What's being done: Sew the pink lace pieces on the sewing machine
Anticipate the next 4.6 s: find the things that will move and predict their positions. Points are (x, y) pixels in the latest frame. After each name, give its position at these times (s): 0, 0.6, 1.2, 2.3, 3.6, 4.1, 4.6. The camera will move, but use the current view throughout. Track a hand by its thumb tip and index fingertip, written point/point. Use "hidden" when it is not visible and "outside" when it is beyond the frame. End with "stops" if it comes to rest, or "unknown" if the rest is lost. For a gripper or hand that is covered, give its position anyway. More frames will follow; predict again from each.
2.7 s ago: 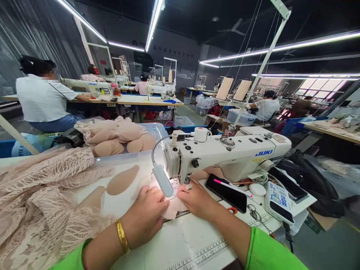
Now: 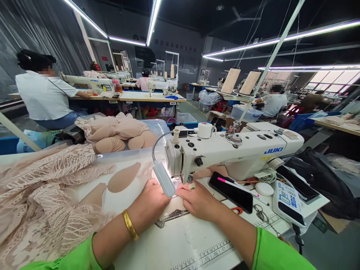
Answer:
pink lace-covered bra cup: (172, 191) (160, 188) (149, 214) (148, 241) (152, 242) (156, 243) (158, 240)
orange-handled thread snips: (236, 211) (236, 211) (236, 211) (236, 211) (190, 219) (165, 238) (167, 235)
right hand: (187, 198)/(179, 201) (186, 197)/(176, 198) (170, 211)/(167, 201) (159, 230)/(164, 231) (201, 218)/(197, 220) (163, 236)/(170, 233) (163, 236)/(171, 232)

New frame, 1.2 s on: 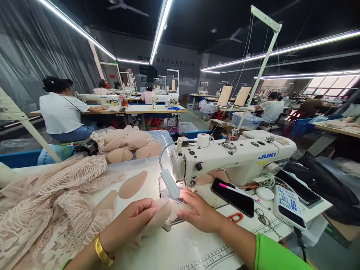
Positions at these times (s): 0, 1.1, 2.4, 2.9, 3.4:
pink lace-covered bra cup: (159, 214) (160, 236) (163, 237) (166, 238) (168, 236)
orange-handled thread snips: (233, 218) (233, 218) (195, 218) (174, 229) (175, 228)
left hand: (163, 205)/(153, 219) (170, 216)/(159, 228) (170, 221)/(166, 232) (173, 228)/(166, 240) (174, 229)/(168, 241)
right hand: (177, 212)/(174, 204) (169, 226)/(172, 230) (204, 216)/(201, 221) (172, 231)/(177, 230) (171, 232)/(178, 230)

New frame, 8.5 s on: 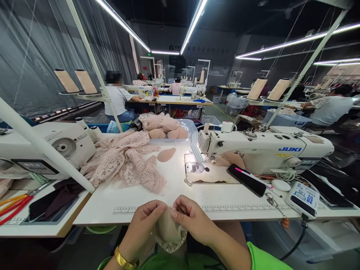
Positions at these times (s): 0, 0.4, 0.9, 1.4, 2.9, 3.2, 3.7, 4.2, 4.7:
pink lace-covered bra cup: (170, 231) (172, 229) (174, 226) (157, 141) (171, 146) stops
sheer pink lace piece: (151, 178) (151, 178) (151, 178) (151, 178) (172, 197) (175, 202) (172, 197) (171, 197) (182, 203)
beige teardrop foam pad: (166, 154) (166, 154) (166, 154) (166, 154) (166, 154) (166, 154) (169, 163) (173, 174) (179, 192)
orange-handled thread snips: (178, 209) (183, 202) (189, 197) (205, 186) (225, 187) stops
left hand: (170, 204)/(168, 216) (173, 205)/(170, 215) (176, 200)/(171, 212) (158, 125)/(158, 129) (173, 180)/(174, 175) (175, 178)/(172, 188) (169, 157)/(168, 152) unknown
right hand: (171, 214)/(176, 213) (177, 204)/(182, 208) (182, 200)/(187, 205) (200, 184)/(199, 189) (187, 186)/(185, 189) (182, 187)/(184, 181) (187, 176)/(187, 175) (189, 175)/(189, 174) (191, 175)/(189, 172)

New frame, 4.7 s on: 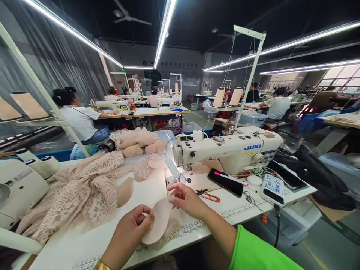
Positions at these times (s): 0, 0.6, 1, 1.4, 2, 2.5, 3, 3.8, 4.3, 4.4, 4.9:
sheer pink lace piece: (169, 229) (150, 185) (151, 186) (148, 187) (148, 187) (147, 187) (147, 187) (152, 177) (150, 178) (150, 178) (152, 175)
beige teardrop foam pad: (158, 220) (155, 187) (171, 187) (173, 186) (175, 185) (175, 185) (175, 185) hidden hidden hidden hidden
left hand: (156, 214)/(154, 220) (149, 190)/(150, 196) (168, 191)/(169, 199) (171, 192)/(172, 197) (173, 190)/(174, 194) (172, 190)/(173, 194) (172, 191)/(174, 192) (175, 183)/(177, 187) (174, 184)/(177, 186) (173, 185)/(178, 186) (169, 185)/(178, 184)
right hand: (169, 197)/(168, 192) (174, 192)/(167, 189) (181, 191)/(178, 195) (186, 190)/(181, 194) (187, 189)/(181, 192) (187, 189)/(181, 193) (188, 190)/(182, 193) (192, 189)/(187, 190) stops

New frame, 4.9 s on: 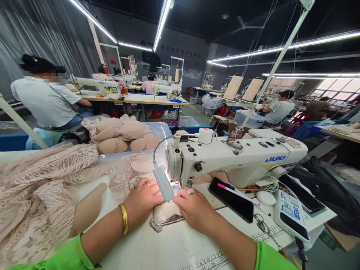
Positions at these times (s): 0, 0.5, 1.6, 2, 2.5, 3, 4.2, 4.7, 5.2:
sheer pink lace piece: (132, 187) (150, 200) outside outside outside (143, 249) (189, 239) (187, 238) (179, 231)
beige teardrop foam pad: hidden (159, 208) outside outside outside (151, 268) (177, 215) (176, 216) (174, 210)
left hand: (156, 199)/(170, 200) (149, 208)/(161, 210) (123, 254)/(128, 237) (130, 265)/(139, 241) (131, 256)/(141, 240) outside (165, 243)/(172, 242) (160, 244)/(170, 242) (160, 223)/(160, 228)
right hand: (187, 205)/(181, 209) (169, 213)/(168, 205) outside/(165, 241) outside/(167, 238) outside/(166, 240) outside/(169, 235) (185, 201)/(180, 208) (185, 202)/(180, 208) (185, 201)/(176, 205)

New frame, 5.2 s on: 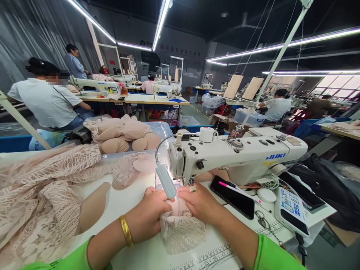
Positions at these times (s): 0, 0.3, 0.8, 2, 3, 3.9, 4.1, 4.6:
sheer pink lace piece: (182, 227) (177, 222) (176, 216) (170, 201) stops
beige teardrop foam pad: (176, 208) (172, 204) (174, 201) (171, 201) (173, 205) stops
left hand: (163, 220)/(163, 225) (160, 216)/(160, 220) (158, 213)/(165, 214) (167, 213)/(163, 209) (158, 206)/(163, 208) (155, 205)/(162, 206) stops
right hand: (187, 199)/(178, 202) (189, 204)/(187, 212) (191, 200)/(187, 204) (181, 205)/(179, 207) (182, 198)/(177, 191) (186, 191)/(183, 193) stops

